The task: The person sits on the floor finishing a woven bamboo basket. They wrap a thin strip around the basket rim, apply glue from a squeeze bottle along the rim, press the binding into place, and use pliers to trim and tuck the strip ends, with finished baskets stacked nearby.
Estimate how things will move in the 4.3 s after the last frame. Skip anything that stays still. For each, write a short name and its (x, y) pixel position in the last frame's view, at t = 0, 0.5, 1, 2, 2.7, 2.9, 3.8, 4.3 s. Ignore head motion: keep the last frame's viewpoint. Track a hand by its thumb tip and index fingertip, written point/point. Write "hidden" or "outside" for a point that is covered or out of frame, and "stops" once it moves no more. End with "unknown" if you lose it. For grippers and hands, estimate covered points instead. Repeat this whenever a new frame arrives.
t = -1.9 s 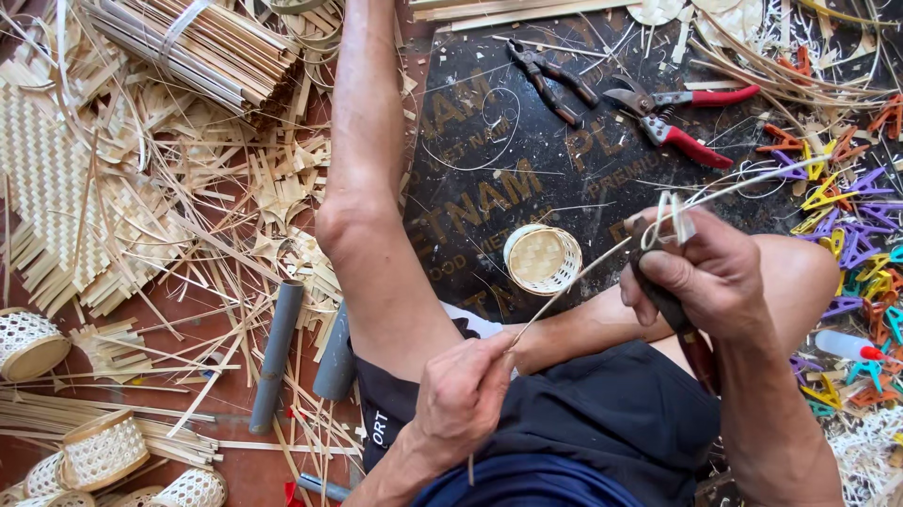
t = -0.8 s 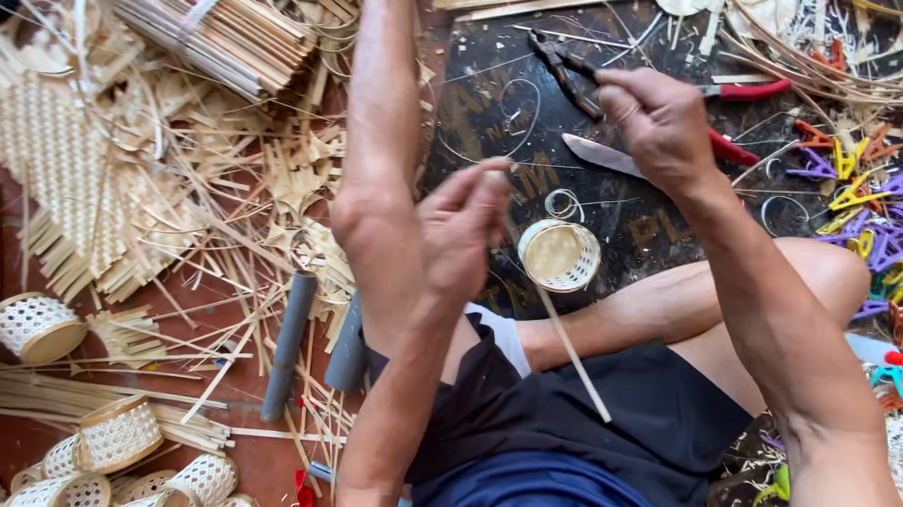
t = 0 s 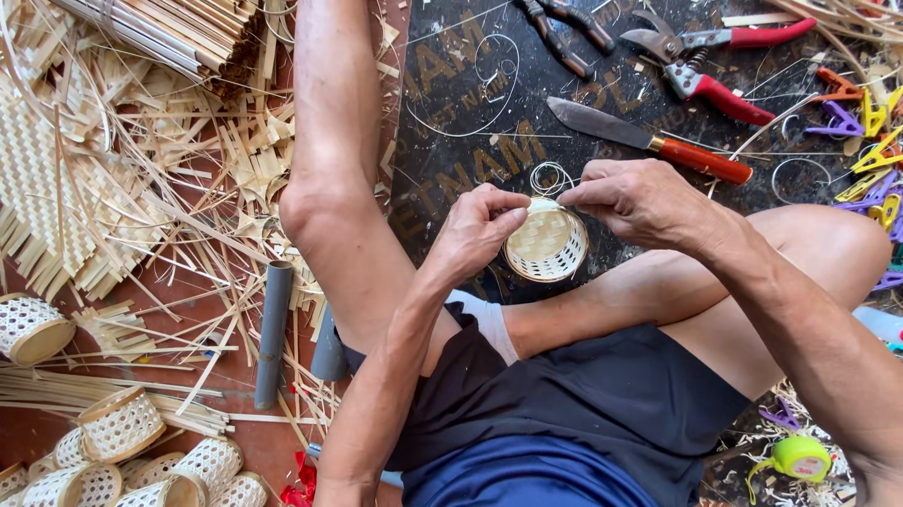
small woven bamboo basket: (545, 241) (557, 275) (563, 282) (549, 293) (541, 278) (539, 280) (544, 299) (537, 298)
thin bamboo strip: (564, 204) (733, 254) (552, 255) (547, 262) (580, 166) (576, 165) (521, 282) (518, 282)
left hand: (521, 212)/(523, 203) (534, 261)/(532, 255) (545, 270)/(537, 267) (528, 279)/(523, 278) (525, 296)/(522, 291) (523, 299)/(519, 294) (521, 290)/(519, 286) (512, 297)/(507, 293)
right hand: (584, 214)/(566, 201) (586, 256)/(549, 240) (562, 253)/(569, 245) (553, 265)/(552, 254) (528, 285)/(525, 278) (523, 283)/(522, 280) (525, 278)/(534, 271) (529, 271)/(532, 266)

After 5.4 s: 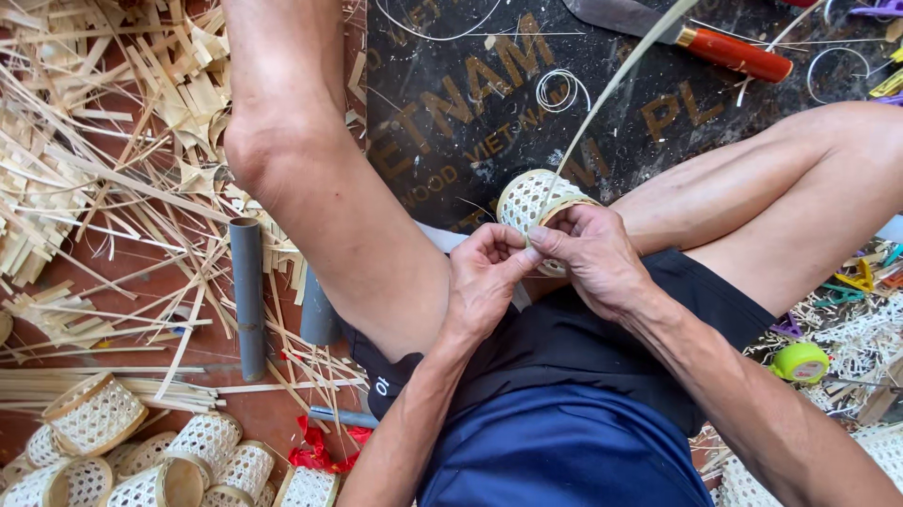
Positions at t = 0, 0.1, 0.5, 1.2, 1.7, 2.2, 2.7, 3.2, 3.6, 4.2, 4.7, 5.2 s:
small woven bamboo basket: (543, 211) (544, 212) (550, 225) (549, 228) (540, 227) (531, 231) (530, 223) (545, 210) (543, 210) (541, 211) (549, 223) (546, 224)
thin bamboo strip: (595, 107) (590, 102) (636, 90) (552, 235) (533, 220) (699, 211) (629, 111) (614, 89) (595, 82) (592, 85) (670, 65) (529, 208)
left hand: (538, 248)/(527, 242) (536, 249)/(526, 242) (535, 245)/(524, 241) (542, 254)/(527, 237) (525, 231)/(514, 225) (509, 208)/(505, 205) (501, 208)/(500, 207) (516, 228)/(515, 219) stops
right hand: (540, 233)/(535, 225) (536, 233)/(531, 225) (560, 203)/(565, 187) (567, 230)/(564, 219) (548, 212)/(551, 202) (528, 197)/(525, 191) (557, 199)/(549, 191) (523, 212)/(521, 203) (523, 209)/(519, 206) (520, 212)/(518, 209) (533, 176)/(550, 168) (545, 192)/(555, 186)

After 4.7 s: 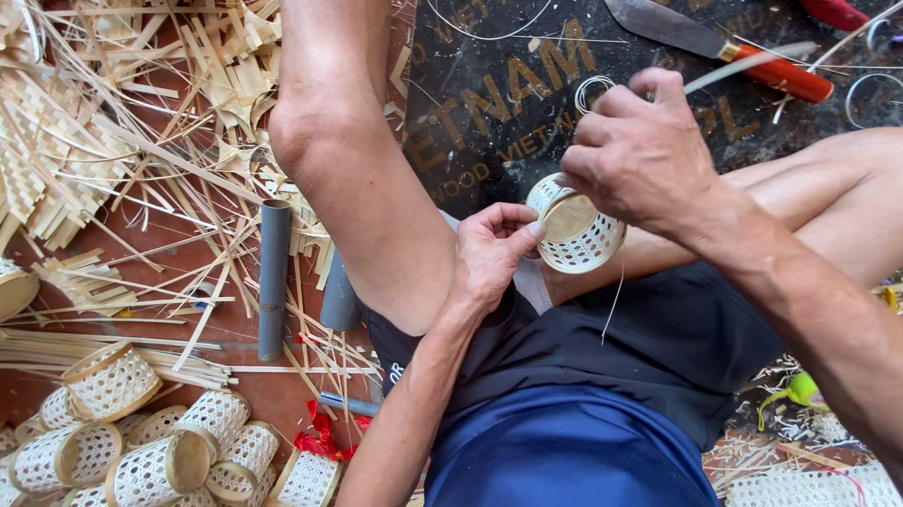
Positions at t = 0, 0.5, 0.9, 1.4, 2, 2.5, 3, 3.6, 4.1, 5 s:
thin bamboo strip: (713, 76) (556, 210) (563, 192) (556, 197) (581, 193) (563, 204) (586, 200) (572, 199) (573, 201) hidden
left hand: (542, 225)/(538, 217) (541, 228)/(539, 218) (559, 206)/(551, 203) (535, 214)/(530, 211) (539, 214)/(536, 214) (545, 222)/(547, 207) (558, 209)/(558, 198) (551, 213)/(551, 201) (553, 217)/(554, 207) (555, 219)/(568, 199)
right hand: (564, 177)/(582, 170) (574, 194)/(584, 190) (572, 191)/(582, 185) (582, 197)/(580, 193) (587, 181)/(584, 172) (578, 195)/(586, 191) (600, 189)/(596, 188) (590, 202)/(600, 198) (592, 207)/(607, 206) (606, 152)/(623, 158)

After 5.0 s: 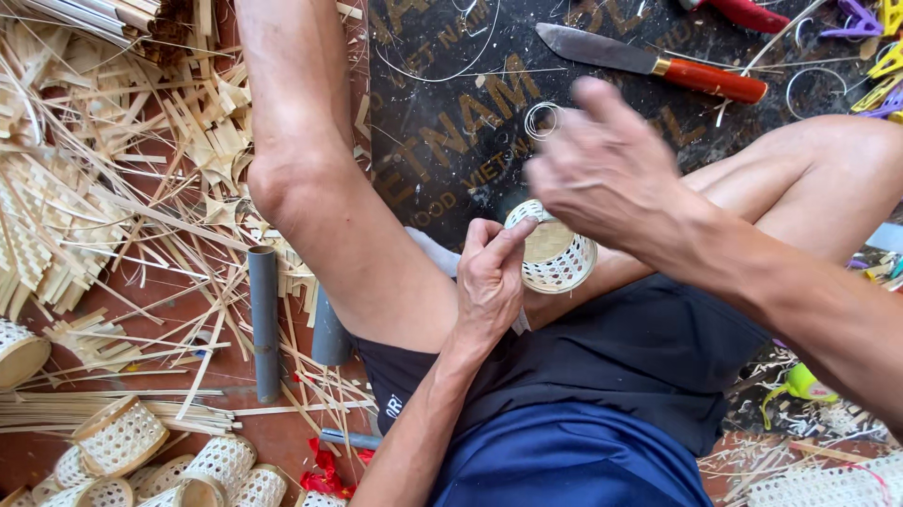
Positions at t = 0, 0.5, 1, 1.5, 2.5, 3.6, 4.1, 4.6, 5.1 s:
small woven bamboo basket: (552, 248) (552, 246) (555, 249) (548, 219) (561, 249) (544, 219) (553, 214) (544, 290) (547, 294)
left hand: (522, 238)/(532, 217) (523, 237)/(531, 218) (524, 241)/(523, 229) (512, 195)/(514, 176) (524, 211)/(522, 204) (524, 201)/(511, 177) (516, 175)/(524, 171) (500, 255)/(526, 243) (524, 288)/(531, 261)
right hand: (558, 170)/(575, 174) (568, 198)/(559, 189) (547, 229)/(555, 218) (555, 185)/(557, 173) (573, 201)/(566, 195) (542, 181)/(544, 131) (551, 174)/(562, 159) (549, 252)/(550, 240) (563, 289)/(558, 261)

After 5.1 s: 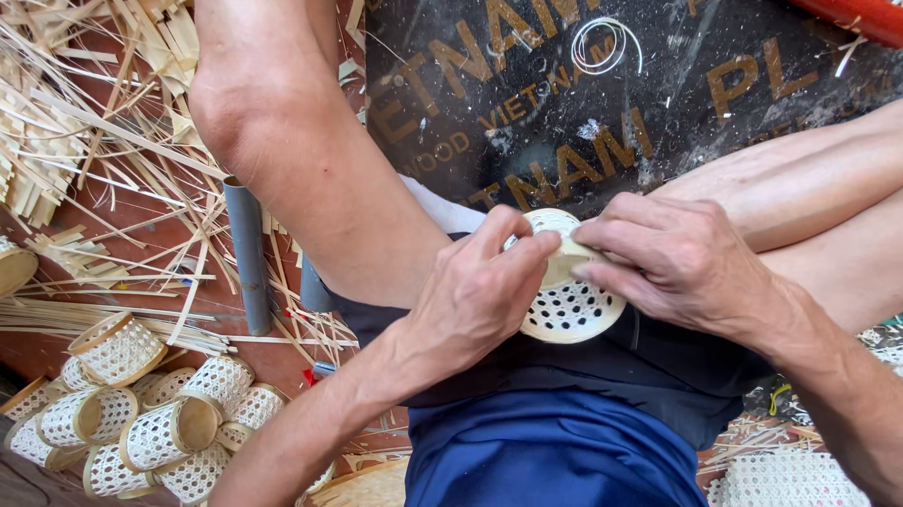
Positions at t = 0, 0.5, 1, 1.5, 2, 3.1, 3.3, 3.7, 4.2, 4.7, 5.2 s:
small woven bamboo basket: (567, 279) (571, 293) (554, 146) (551, 146) (575, 130) (575, 136) (584, 141) (580, 150) (586, 145) (614, 153) (612, 174)
left hand: (540, 268)/(553, 237) (550, 307)/(555, 264) (524, 138)/(520, 106) (540, 106)/(513, 117) (516, 136)/(515, 107) (531, 133)/(527, 91) (536, 141)/(534, 101) (509, 178)/(530, 118) (553, 197)/(531, 86) (627, 227)/(555, 83) (636, 217)/(568, 143)
right hand: (587, 272)/(587, 238) (590, 293)/(598, 274) (599, 135)/(609, 111) (595, 132)/(597, 102) (676, 109)/(671, 92) (613, 82)/(608, 66) (659, 14)/(656, 45) (630, 186)/(637, 154) (639, 182)/(652, 140) (679, 191)/(681, 145) (701, 188)/(688, 145)

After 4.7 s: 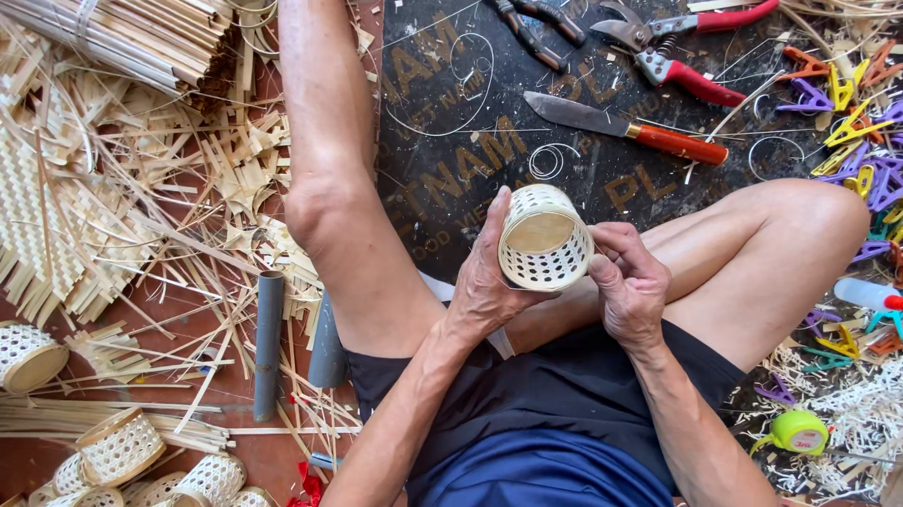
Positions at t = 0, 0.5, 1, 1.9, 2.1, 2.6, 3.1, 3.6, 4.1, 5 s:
small woven bamboo basket: (545, 239) (546, 253) (557, 245) (467, 241) (493, 255) (589, 311) (584, 345) (577, 347) (575, 348) (553, 332)
glue squeeze bottle with red cap: (868, 294) (868, 294) (868, 294) (868, 294) (868, 294) (896, 292) (744, 349) (742, 350) (741, 357) (745, 365)
left hand: (564, 290)/(497, 197) (568, 282)/(505, 227) (558, 288)/(509, 214) (501, 288)/(438, 226) (524, 305)/(462, 231) (608, 351)/(543, 261) (593, 370)/(532, 302) (586, 368)/(525, 304) (587, 373)/(526, 310) (572, 350)/(492, 299)
right hand: (593, 263)/(590, 234) (608, 260)/(596, 234) (611, 245)/(595, 234) (725, 290)/(744, 265) (898, 337)/outside (866, 282)/(874, 280) (708, 369)/(753, 304) (705, 366)/(733, 298) (710, 374)/(738, 308) (708, 375)/(742, 311)

